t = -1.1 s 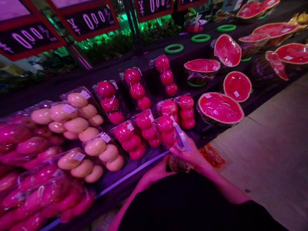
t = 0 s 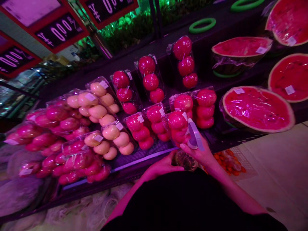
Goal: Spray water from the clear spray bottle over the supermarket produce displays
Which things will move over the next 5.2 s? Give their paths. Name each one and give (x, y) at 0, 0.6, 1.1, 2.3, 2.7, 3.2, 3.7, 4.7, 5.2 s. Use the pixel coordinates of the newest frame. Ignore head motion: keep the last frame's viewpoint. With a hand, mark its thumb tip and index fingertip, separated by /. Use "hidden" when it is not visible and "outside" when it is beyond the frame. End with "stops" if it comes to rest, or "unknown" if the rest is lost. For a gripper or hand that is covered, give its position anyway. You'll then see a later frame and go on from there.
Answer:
clear spray bottle: (188, 153) (188, 154) (172, 162) (205, 194) outside outside outside (264, 168) outside
right hand: (180, 144)/(183, 136) (179, 144)/(183, 137) (163, 155)/(165, 141) (197, 185)/(203, 171) outside outside (285, 201)/(274, 178) (246, 147)/(246, 139) outside

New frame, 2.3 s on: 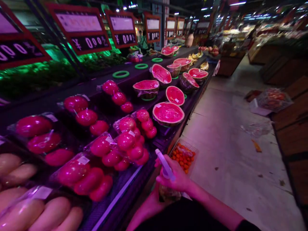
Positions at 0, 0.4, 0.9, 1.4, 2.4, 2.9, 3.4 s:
clear spray bottle: (168, 186) (211, 170) (252, 172) (204, 151) (183, 142) (202, 131) (209, 126)
left hand: (175, 201)/(168, 175) (194, 187)/(190, 173) (170, 149)/(165, 146) (167, 151)/(164, 149) (166, 154)/(165, 147) (169, 152)/(164, 148) (170, 151)/(164, 148)
right hand: (156, 181)/(156, 166) (209, 155)/(209, 146) (238, 157)/(233, 151) (196, 152)/(188, 144) (172, 135)/(171, 131) (193, 122)/(193, 118) (200, 125)/(196, 123)

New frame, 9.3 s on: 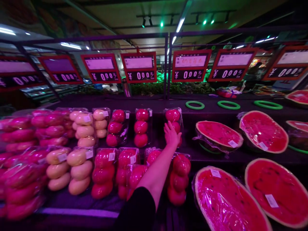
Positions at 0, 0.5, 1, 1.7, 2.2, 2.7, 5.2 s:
left hand: (180, 132)/(168, 121) (184, 136)/(168, 126) outside unknown

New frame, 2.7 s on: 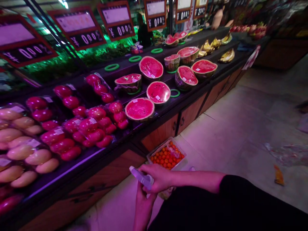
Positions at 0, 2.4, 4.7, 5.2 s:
clear spray bottle: (156, 186) (168, 88) (194, 81) (215, 73)
left hand: (154, 185)/(147, 175) (173, 80)/(160, 85) unknown
right hand: (144, 192)/(138, 178) (159, 87)/(152, 85) (187, 79)/(185, 76) (210, 65)/(210, 65)

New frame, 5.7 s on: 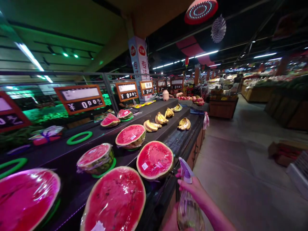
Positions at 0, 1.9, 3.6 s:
clear spray bottle: (189, 205) (169, 203) (204, 143)
left hand: outside/(188, 201) (179, 210)/(165, 193) (207, 144)/(207, 141)

